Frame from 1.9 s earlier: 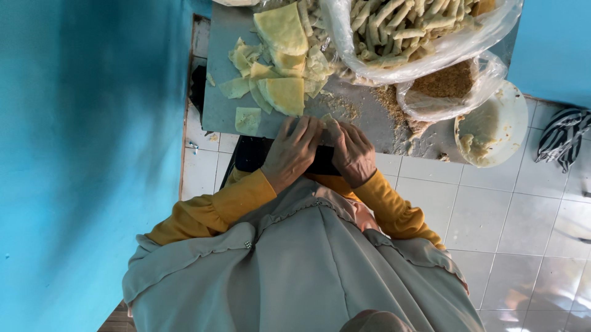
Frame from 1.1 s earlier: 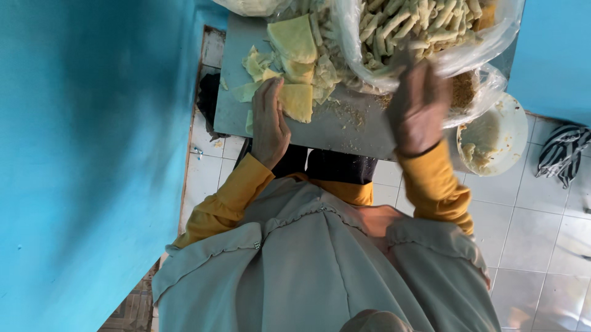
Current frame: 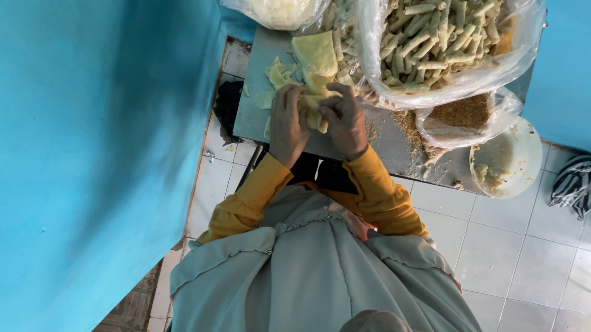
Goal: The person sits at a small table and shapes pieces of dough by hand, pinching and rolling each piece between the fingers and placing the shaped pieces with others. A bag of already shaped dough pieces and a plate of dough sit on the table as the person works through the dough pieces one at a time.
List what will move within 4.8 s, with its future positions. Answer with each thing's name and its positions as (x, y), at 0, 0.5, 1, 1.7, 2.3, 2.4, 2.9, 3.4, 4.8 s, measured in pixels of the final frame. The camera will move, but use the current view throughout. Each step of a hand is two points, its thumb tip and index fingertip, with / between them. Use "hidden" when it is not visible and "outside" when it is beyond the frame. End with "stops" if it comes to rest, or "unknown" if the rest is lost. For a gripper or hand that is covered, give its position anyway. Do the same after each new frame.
pale yellow dough wrapper: (314, 109) (338, 142) (345, 150) (344, 149) (341, 147) stops
left hand: (304, 112)/(302, 89) (305, 124)/(314, 108) (331, 165)/(332, 159) (329, 162)/(333, 156) (329, 162)/(331, 156) (329, 162)/(333, 156) (329, 164)/(330, 158) stops
right hand: (324, 108)/(329, 85) (344, 162)/(335, 147) (450, 193)/(441, 171) (433, 185)/(417, 168) (355, 146)/(348, 126) (357, 150)/(345, 130) (452, 129)/(439, 121) (434, 107)/(438, 99) (359, 154)/(354, 139)

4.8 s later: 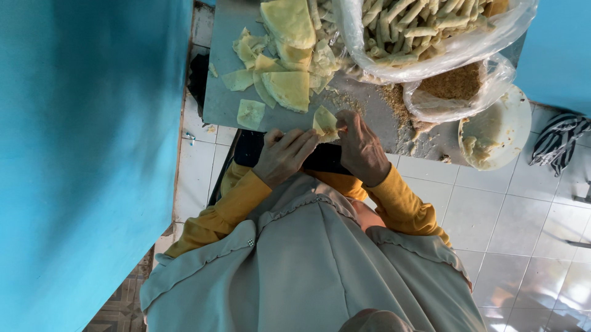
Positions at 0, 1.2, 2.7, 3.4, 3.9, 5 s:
pale yellow dough wrapper: (325, 124) (321, 114) (313, 110) hidden hidden hidden
pale yellow dough wrapper: hidden hidden hidden (282, 84) (298, 84) (330, 129)
left hand: (310, 146)/(315, 135) (315, 125)/(315, 122) (290, 109)/(288, 77) (276, 98)/(269, 71) (282, 92)/(269, 68) (317, 146)/(316, 133)
right hand: (345, 133)/(340, 117) (328, 125)/(326, 100) (323, 119)/(319, 91) (289, 90)/(288, 62) (314, 81)/(322, 55) (436, 156)/(428, 139)

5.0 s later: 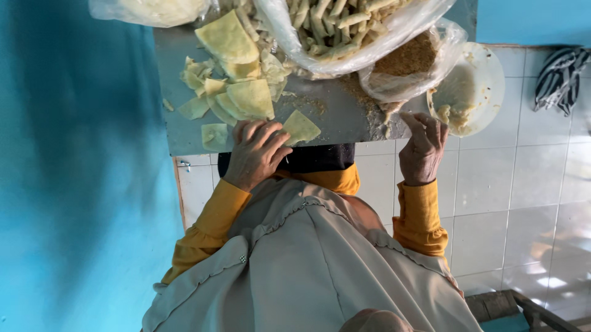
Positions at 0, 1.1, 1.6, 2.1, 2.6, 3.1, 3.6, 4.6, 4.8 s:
left hand: (290, 148)/(286, 135) (290, 146)/(289, 135) (290, 147)/(289, 136) (289, 146)/(288, 136) (286, 135)/(282, 134) (277, 134)/(275, 128) (277, 135)/(276, 130) (289, 148)/(291, 132) (289, 143)/(291, 133)
right hand: (416, 130)/(403, 115) (313, 129)/(292, 111) (318, 139)/(293, 123) (323, 132)/(303, 108) (405, 70)/(391, 74) (380, 47)/(382, 40) (297, 132)/(294, 124) (320, 131)/(309, 116) (312, 136)/(304, 120)

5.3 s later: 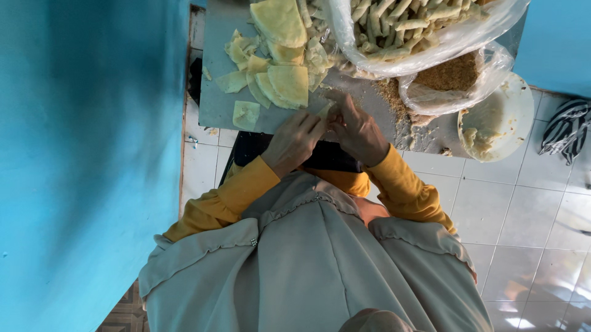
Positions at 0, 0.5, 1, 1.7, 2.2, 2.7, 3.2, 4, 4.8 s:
pale yellow dough wrapper: hidden hidden hidden hidden hidden (285, 84) (313, 91) (329, 106) (333, 116)
left hand: (317, 134)/(324, 121) (322, 122)/(321, 118) (319, 124)/(316, 120) (318, 142)/(319, 119) (283, 107)/(284, 71) (277, 92)/(264, 65) (277, 93)/(277, 77) (325, 117)/(324, 110) (328, 122)/(326, 116)
right hand: (331, 124)/(330, 96) (333, 121)/(334, 94) (334, 123)/(336, 103) (335, 133)/(333, 115) (329, 117)/(332, 87) (301, 97)/(300, 71) (331, 91)/(338, 63) (340, 111)/(351, 90) (341, 119)/(355, 99)

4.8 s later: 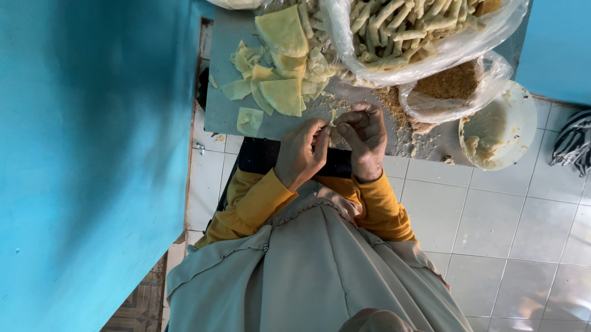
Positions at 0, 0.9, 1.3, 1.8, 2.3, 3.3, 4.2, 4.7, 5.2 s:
pale yellow dough wrapper: (333, 124) (336, 128) (338, 133) (344, 128) (374, 128) (327, 133) stops
pale yellow dough wrapper: hidden hidden hidden (322, 125) (292, 97) (283, 96) stops
left hand: (329, 130)/(327, 124) (328, 131)/(326, 125) (330, 128)/(330, 121) (312, 119)/(311, 113) (282, 97)/(279, 87) (312, 152)/(313, 139) stops
right hand: (342, 126)/(356, 108) (351, 127)/(364, 106) (351, 132)/(365, 113) (352, 132)/(366, 114) (376, 126)/(396, 100) (426, 163)/(413, 142) (347, 126)/(332, 103) (343, 138)/(325, 120) (341, 142)/(327, 120)

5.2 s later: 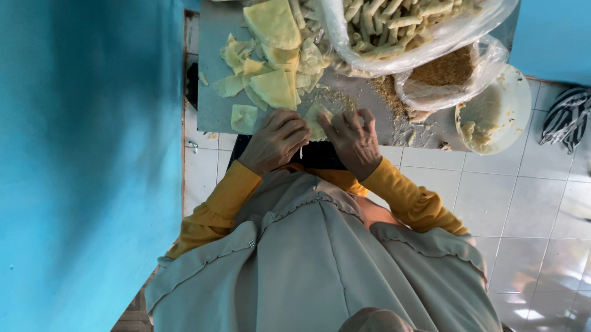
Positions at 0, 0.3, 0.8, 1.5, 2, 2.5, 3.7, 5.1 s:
pale yellow dough wrapper: (318, 122) (319, 122) (321, 123) (321, 123) (315, 122) (315, 122) (313, 118) (315, 108)
left hand: (307, 143)/(307, 133) (306, 142)/(306, 132) (305, 142)/(307, 133) (302, 138)/(300, 130) (299, 135)/(291, 127) (299, 135)/(294, 132) (308, 135)/(313, 126) (310, 124)/(309, 119)
right hand: (335, 134)/(320, 112) (330, 135)/(316, 114) (424, 111)/(403, 105) (412, 56)/(412, 49) (333, 122)/(340, 110) (334, 126)/(330, 116) (320, 137)/(318, 114) (324, 117)/(318, 93)

